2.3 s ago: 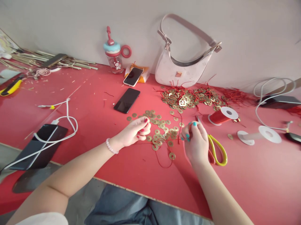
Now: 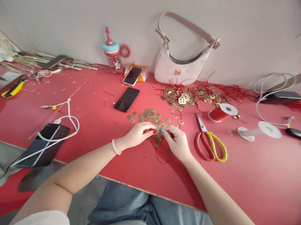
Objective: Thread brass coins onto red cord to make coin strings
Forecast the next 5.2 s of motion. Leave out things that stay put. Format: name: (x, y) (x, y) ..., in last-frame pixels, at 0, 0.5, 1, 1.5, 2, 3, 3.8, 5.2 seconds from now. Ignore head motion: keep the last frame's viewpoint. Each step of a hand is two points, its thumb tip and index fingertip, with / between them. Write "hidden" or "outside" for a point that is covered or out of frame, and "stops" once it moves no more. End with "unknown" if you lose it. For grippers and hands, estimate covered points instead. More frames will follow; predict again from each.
left hand: (155, 131)/(158, 131) (156, 134)/(158, 133) (153, 128)/(155, 129) (153, 130)/(156, 129) (155, 130)/(157, 131) (148, 121)/(147, 124) (151, 126)/(153, 126) (155, 135)/(160, 134)
right hand: (163, 130)/(159, 131) (163, 130)/(160, 132) (164, 134)/(163, 131) (162, 134)/(163, 134) (159, 133)/(160, 134) (193, 122)/(186, 122) (163, 134)/(161, 128) (168, 137)/(163, 133)

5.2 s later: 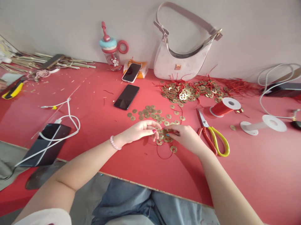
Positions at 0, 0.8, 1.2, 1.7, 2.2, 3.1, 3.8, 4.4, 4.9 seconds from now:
left hand: (156, 131)/(161, 130) (156, 125)/(155, 127) (153, 126)/(156, 127) (155, 129)/(158, 129) (158, 132)/(160, 130) (155, 128)/(157, 127) (155, 128)/(157, 128) (156, 129)/(158, 130) (148, 120)/(151, 120)
right hand: (170, 133)/(164, 130) (169, 132)/(164, 132) (168, 128)/(165, 128) (165, 129)/(162, 130) (164, 128)/(161, 129) (165, 133)/(162, 131) (165, 132)/(163, 129) (163, 132)/(160, 133) (187, 122)/(182, 120)

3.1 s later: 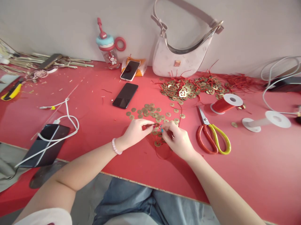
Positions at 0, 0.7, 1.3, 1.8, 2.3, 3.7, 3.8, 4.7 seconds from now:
red cord strung with brass coins: (159, 137) (160, 137) (161, 138) (164, 139) (185, 130) hidden hidden (199, 201)
left hand: (154, 126)/(156, 126) (154, 127)/(156, 127) (155, 127)/(157, 128) (146, 119)/(149, 118) (95, 92)/(100, 89) unknown
right hand: (165, 131)/(162, 129) (165, 130)/(162, 127) (162, 131)/(159, 131) (186, 120)/(181, 118) outside unknown

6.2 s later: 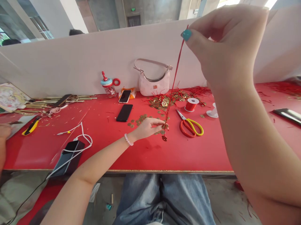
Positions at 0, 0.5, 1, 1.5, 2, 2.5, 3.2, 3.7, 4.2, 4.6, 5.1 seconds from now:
red cord strung with brass coins: (166, 127) (169, 119) (167, 116) (161, 109) (164, 118) (157, 106) (162, 110) (160, 118) (155, 116) (155, 112) (154, 116)
left hand: (164, 126)/(168, 126) (168, 121)/(170, 121) (165, 125)/(168, 126) (163, 114)/(167, 112) (165, 125)/(167, 126) (161, 110)/(164, 100) (162, 114)/(161, 120) (158, 125)/(153, 130) (158, 106)/(163, 103) (163, 58)/(171, 58) (166, 66)/(173, 69)
right hand: (192, 35)/(181, 38) (195, 34)/(189, 41) (188, 34)/(178, 37) (177, 41)/(169, 45) (180, 38)/(171, 40) (172, 46)/(164, 48) (176, 44)/(166, 49) (176, 45)/(167, 49) (172, 53)/(167, 54) (166, 60)/(161, 62) (166, 60)/(163, 63)

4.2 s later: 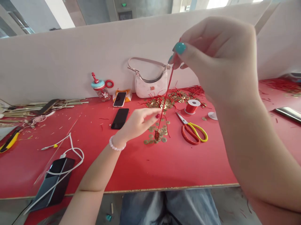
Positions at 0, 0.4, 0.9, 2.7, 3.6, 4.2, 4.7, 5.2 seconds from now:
red cord strung with brass coins: (157, 133) (158, 131) (157, 138) (177, 167) (185, 164) (176, 143) (178, 143) (177, 140)
left hand: (160, 116)/(164, 112) (169, 59)/(180, 59) (172, 70)/(182, 74) (116, 65)/(125, 74) (138, 88)/(142, 90) (152, 127)/(154, 127) (157, 133)/(159, 133) (154, 132)/(156, 133)
right hand: (180, 52)/(175, 53) (172, 61)/(166, 64) (172, 62)/(169, 66) (297, 27)/outside (259, 55)/(272, 50) (181, 106)/(184, 106) (162, 133)/(159, 134) (169, 126)/(167, 128)

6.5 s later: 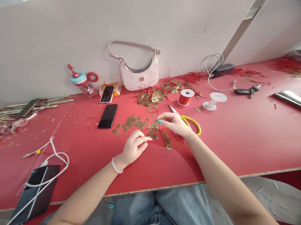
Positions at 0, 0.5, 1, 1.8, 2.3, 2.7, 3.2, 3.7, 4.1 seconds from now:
left hand: (147, 141)/(152, 140) (142, 139)/(149, 136) (154, 153)/(159, 150) (157, 157)/(160, 155) (156, 156)/(161, 152) (155, 155)/(161, 151) (155, 150)/(157, 147) (157, 144)/(157, 143) (156, 144)/(155, 144)
right hand: (158, 122)/(156, 122) (148, 139)/(147, 138) (176, 140)/(173, 142) (181, 146)/(179, 149) (178, 146)/(176, 150) (173, 146)/(170, 149) (169, 147)/(165, 151) (164, 146)/(163, 150) (164, 147)/(162, 150)

